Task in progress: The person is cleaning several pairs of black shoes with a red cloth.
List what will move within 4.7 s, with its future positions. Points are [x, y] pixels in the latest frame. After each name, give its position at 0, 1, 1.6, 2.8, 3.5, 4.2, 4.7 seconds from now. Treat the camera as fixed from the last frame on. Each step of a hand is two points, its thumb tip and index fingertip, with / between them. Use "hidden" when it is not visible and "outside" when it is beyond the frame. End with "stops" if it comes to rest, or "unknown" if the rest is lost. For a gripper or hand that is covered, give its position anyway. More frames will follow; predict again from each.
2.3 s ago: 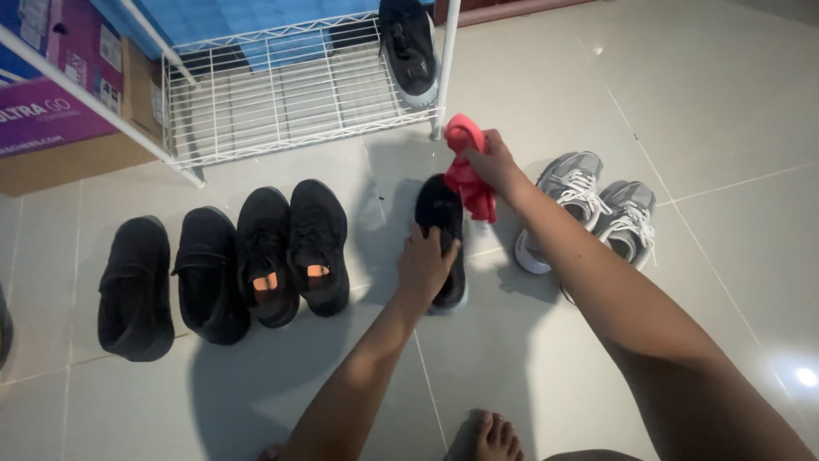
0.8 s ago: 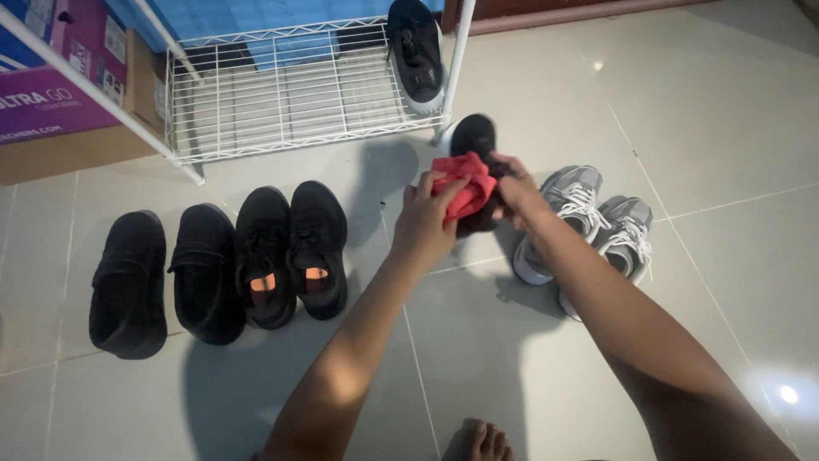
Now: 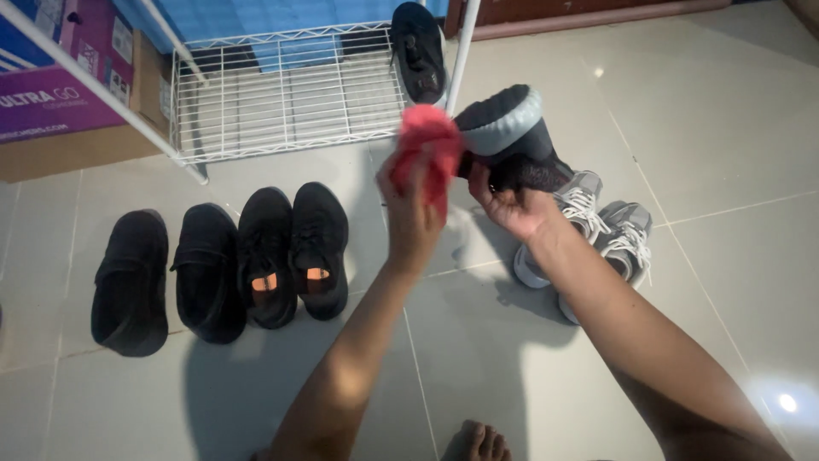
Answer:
red cloth: [429, 151] [450, 256] [450, 256] [450, 256] [450, 256] [450, 256] [452, 221]
black sneaker with pale grey sole: [509, 143] [457, 186] [375, 101] [377, 61] [377, 63] [372, 76] [372, 76]
left hand: [432, 194]/[427, 152] [408, 189]/[406, 173] [372, 139]/[364, 131] [366, 70]/[363, 64] [383, 71]/[368, 71] [312, 223]/[310, 222] [326, 281]/[311, 221]
right hand: [507, 146]/[483, 150] [484, 175]/[480, 160] [363, 97]/[363, 61] [427, 91]/[427, 76] [398, 97]/[403, 43] [340, 198]/[339, 164] [422, 237]/[437, 210]

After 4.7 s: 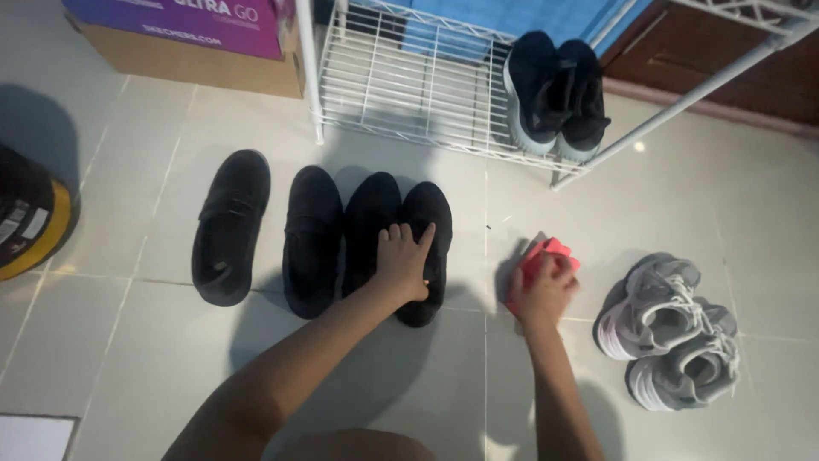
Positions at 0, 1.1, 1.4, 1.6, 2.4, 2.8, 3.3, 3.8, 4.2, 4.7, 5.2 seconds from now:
red cloth: [544, 265] [449, 225] [462, 226] [495, 211] [493, 221] [486, 228] [470, 212] [434, 210] [449, 213] [453, 203] [453, 201]
black lace-up shoe with orange tag: [425, 254] [437, 280] [456, 284] [459, 273] [460, 275] [460, 269] [452, 282] [473, 274] [469, 270] [462, 279] [466, 278]
left hand: [423, 289]/[428, 223] [432, 262]/[438, 240] [455, 267]/[461, 248] [451, 278]/[464, 248] [455, 274]/[462, 249] [453, 274]/[461, 245] [478, 205]/[480, 204] [430, 204]/[424, 178] [443, 205]/[443, 173] [441, 212]/[472, 179] [435, 204]/[459, 172]
right hand: [517, 273]/[545, 253] [458, 237]/[452, 207] [480, 237]/[473, 209] [499, 228]/[501, 199] [499, 238]/[497, 214] [497, 246]/[504, 222] [490, 210]/[489, 182] [435, 257]/[481, 222] [456, 269]/[480, 230] [463, 259]/[468, 231] [468, 253]/[481, 228]

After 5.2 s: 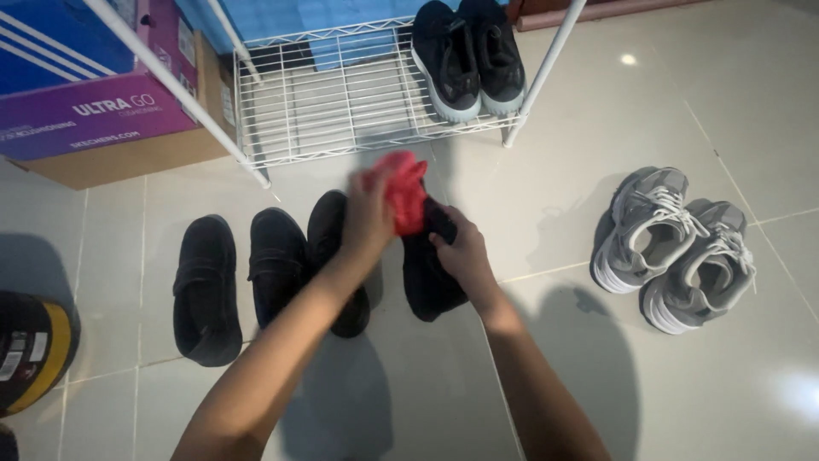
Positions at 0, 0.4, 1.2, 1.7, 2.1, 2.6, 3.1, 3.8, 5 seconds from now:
red cloth: [402, 190] [424, 247] [429, 206] [510, 203] [486, 216] [454, 222] [480, 180] [424, 215] [420, 205]
black lace-up shoe with orange tag: [431, 260] [444, 234] [429, 247] [425, 231] [428, 230] [424, 230] [429, 210] [382, 161] [445, 256]
left hand: [382, 200]/[388, 163] [412, 256]/[416, 222] [413, 211]/[414, 181] [450, 238]/[415, 199] [430, 250]/[440, 206] [436, 226]/[397, 206] [403, 214]/[399, 209] [360, 181]/[359, 169] [417, 195]/[414, 180]
right hand: [433, 234]/[438, 205] [450, 226]/[458, 196] [426, 203]/[442, 174] [504, 205]/[526, 190] [488, 215]/[500, 209] [451, 232]/[461, 222] [475, 194]/[497, 165] [434, 228]/[436, 184] [426, 222]/[429, 191]

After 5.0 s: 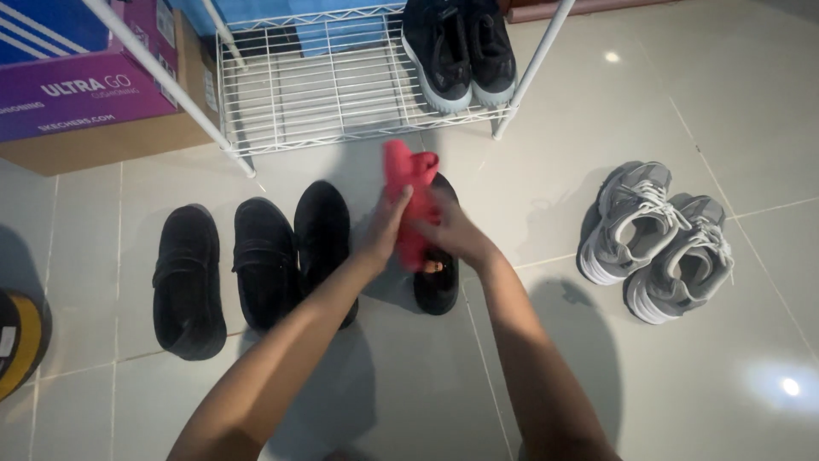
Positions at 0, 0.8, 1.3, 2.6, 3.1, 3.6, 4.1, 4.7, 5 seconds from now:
red cloth: [411, 199] [385, 193] [442, 222] [378, 153] [384, 164] [397, 197] [382, 214] [406, 187] [438, 158]
black lace-up shoe with orange tag: [436, 250] [405, 251] [464, 186] [456, 232] [450, 224] [439, 186] [440, 211] [432, 240] [428, 232]
left hand: [408, 188]/[405, 174] [385, 211]/[395, 182] [429, 261]/[432, 222] [377, 192]/[375, 162] [375, 183]/[357, 144] [397, 192]/[379, 174] [387, 207]/[363, 191] [405, 212]/[384, 179] [437, 240]/[399, 185]
right hand: [417, 215]/[421, 185] [406, 263]/[389, 229] [451, 199]/[464, 178] [457, 224]/[423, 207] [456, 216]/[417, 206] [455, 186]/[431, 165] [428, 209]/[449, 187] [412, 201]/[425, 180] [443, 186]/[446, 157]

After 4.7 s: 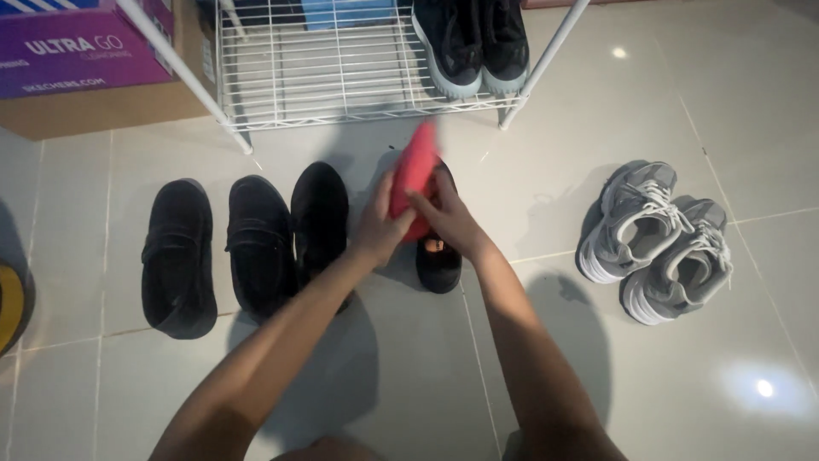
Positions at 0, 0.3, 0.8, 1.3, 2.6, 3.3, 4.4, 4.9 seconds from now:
red cloth: [415, 177] [447, 148] [490, 184] [475, 95] outside [310, 171] [429, 197] [396, 151]
black lace-up shoe with orange tag: [438, 233] [434, 225] [423, 200] [399, 66] [397, 24] [397, 39] stops
black lace-up shoe with orange tag: [320, 228] [320, 228] [320, 228] [320, 228] [320, 228] [320, 228] [403, 247] [402, 242]
left hand: [412, 203]/[392, 167] [443, 234]/[408, 174] [408, 225]/[404, 209] [367, 89]/[365, 71] [381, 27]/[364, 29] [322, 169]/[309, 150] [412, 214]/[431, 207] [387, 184]/[404, 164]
right hand: [420, 192]/[434, 171] [451, 178]/[456, 148] [486, 202]/[502, 187] [482, 106]/[498, 89] [451, 9]/outside [333, 193]/[324, 162] [423, 267]/[426, 222] [431, 265]/[428, 220]

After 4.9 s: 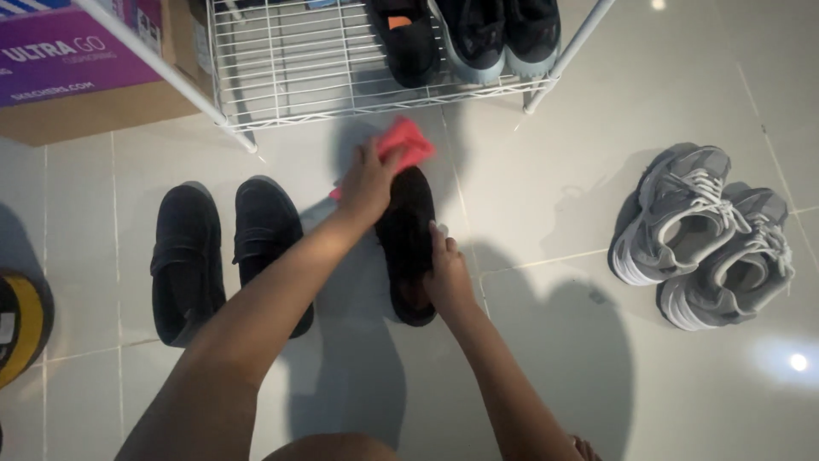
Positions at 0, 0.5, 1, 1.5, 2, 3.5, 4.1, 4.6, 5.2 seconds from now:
red cloth: [399, 147] [387, 137] [468, 176] [453, 188] [408, 176] [388, 193] [352, 168] [337, 154] [405, 170]
black lace-up shoe with orange tag: [408, 246] [402, 242] [405, 241] [411, 221] [396, 219] [394, 232] [383, 238] [391, 235] [403, 221]
left hand: [390, 183]/[408, 161] [380, 164]/[380, 133] [422, 234]/[418, 168] [389, 239]/[404, 196] [367, 216]/[376, 185] [375, 214]/[393, 196] [359, 190]/[370, 177] [331, 176]/[327, 142] [405, 200]/[403, 157]
right hand: [440, 270]/[436, 221] [427, 263]/[438, 214] [476, 181]/[482, 157] [462, 195]/[464, 168] [410, 195]/[419, 154] [384, 252]/[400, 204] [381, 284]/[369, 243] [393, 257]/[407, 219] [407, 225]/[433, 202]

